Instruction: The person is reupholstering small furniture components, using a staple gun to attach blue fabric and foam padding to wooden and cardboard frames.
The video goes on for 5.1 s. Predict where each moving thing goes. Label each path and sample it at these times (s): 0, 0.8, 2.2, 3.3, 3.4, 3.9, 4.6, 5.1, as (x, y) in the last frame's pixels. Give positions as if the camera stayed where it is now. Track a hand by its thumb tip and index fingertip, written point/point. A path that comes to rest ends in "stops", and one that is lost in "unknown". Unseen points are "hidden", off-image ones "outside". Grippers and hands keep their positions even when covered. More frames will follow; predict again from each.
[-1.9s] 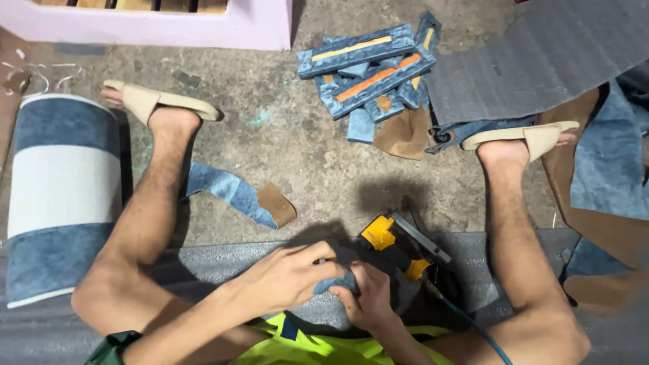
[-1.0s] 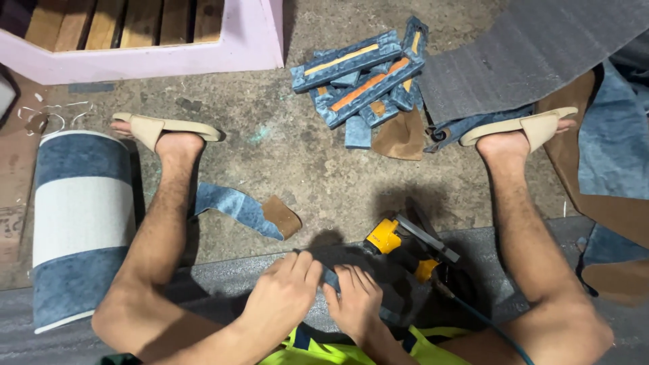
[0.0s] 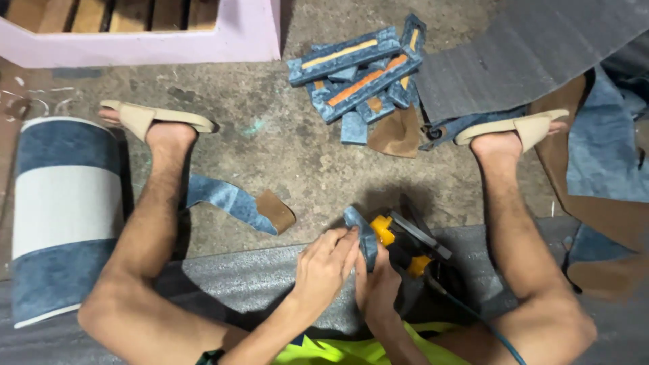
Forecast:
long blue fabric-wrapped board: (361, 235) (401, 230) (271, 294) (268, 261) (267, 262) (296, 273) (402, 62) (417, 59)
yellow pneumatic staple gun: (406, 244) (406, 244) (397, 231) (355, 243) (360, 237) (370, 256) (419, 291) (452, 271)
left hand: (356, 244)/(355, 228) (403, 275)/(408, 255) (338, 276)/(343, 255) (322, 254)/(324, 230) (317, 253)/(317, 230) (338, 296)/(337, 266) (250, 288)/(246, 280) (129, 304)/(136, 293)
right hand: (358, 255)/(372, 241) (413, 243)/(414, 250) (388, 254)/(394, 220) (369, 255)/(375, 245) (373, 251)/(378, 239) (366, 286)/(365, 252) (366, 276)/(370, 258) (451, 293)/(456, 280)

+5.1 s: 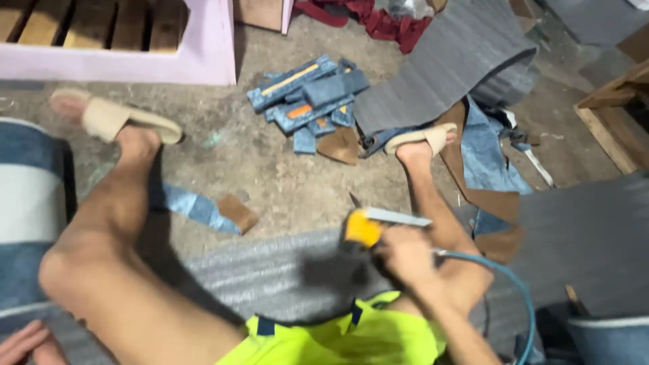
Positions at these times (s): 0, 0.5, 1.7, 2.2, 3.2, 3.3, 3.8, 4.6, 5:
long blue fabric-wrapped board: (335, 87) (335, 87) (335, 87) (360, 55) outside stops
yellow pneumatic staple gun: (383, 231) (491, 198) hidden hidden hidden hidden hidden hidden hidden
long blue board with pale yellow stripe: (291, 81) (291, 81) (291, 81) (292, 83) (316, 6) (316, 6) (316, 6) hidden hidden
long blue board with orange stripe: (309, 108) (309, 108) (309, 108) (309, 108) (309, 108) (309, 108) (324, 86) outside outside
shorter blue board with yellow stripe: (344, 105) (344, 105) (344, 105) (344, 105) (347, 97) (347, 93) (351, 68) (340, 10) outside
dark blue square block: hidden hidden hidden hidden (295, 51) (292, 48) (309, 55) (308, 7) outside
small blue block with wood patch: (321, 125) (321, 125) (321, 125) (321, 125) (321, 125) (321, 125) (321, 125) (321, 125) (329, 137)
left hand: (28, 335)/(37, 321) (131, 87)/(91, 103) (254, 93)/(244, 85) (303, 57)/(300, 53) (309, 55)/(290, 44) (308, 57)/(290, 43) (318, 62)/(294, 53) outside (308, 86)/(289, 67)
right hand: (384, 251)/(386, 240) (410, 117)/(447, 100) (402, 144)/(394, 147) (353, 52)/(349, 59) (355, 68)/(362, 67) (354, 62)/(363, 67) (350, 68)/(348, 73) (345, 33)/(346, 33) (340, 97)/(340, 76)

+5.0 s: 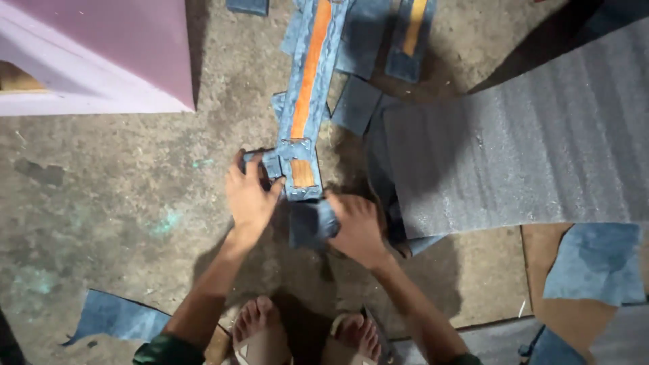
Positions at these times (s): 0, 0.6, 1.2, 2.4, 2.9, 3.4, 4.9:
long blue board with orange stripe: (310, 69) (310, 69) (323, 91) hidden (332, 23) stops
gray foam strip: (532, 152) (532, 152) (532, 152) outside (640, 116) (635, 143) (438, 100)
small plain blue square block: (305, 225) (305, 225) (305, 225) (302, 250) (306, 246) hidden hidden
small blue block with wood patch: (264, 165) (250, 18) hidden hidden hidden hidden hidden
small blue block with wood patch: (327, 218) (295, 46) hidden hidden hidden hidden hidden
blue block with wide wood patch: (302, 173) (302, 173) (314, 195) hidden hidden hidden hidden
brown and blue fabric scrap: (355, 220) (355, 220) (355, 220) (355, 220) (355, 220) (355, 220) (409, 254)
blue fabric strip: hidden hidden hidden (447, 205) (447, 205) (447, 205) (391, 225)
large blue fabric offcut with brown backing: (590, 266) (590, 266) (590, 266) (590, 266) (590, 266) (590, 266) (564, 199)
left hand: (285, 183)/(255, 150) (276, 34)/(233, 6) (313, 136)/(295, 128) (295, 257)/(309, 212) (300, 262)/(294, 229) (353, 175)/(329, 140) (382, 223)/(370, 202)
right hand: (322, 231)/(332, 190) (337, 114)/(374, 93) (323, 133)/(343, 109) (608, 249)/(640, 226) (542, 256)/(553, 235) (542, 258)/(581, 254) (405, 248)/(405, 231)

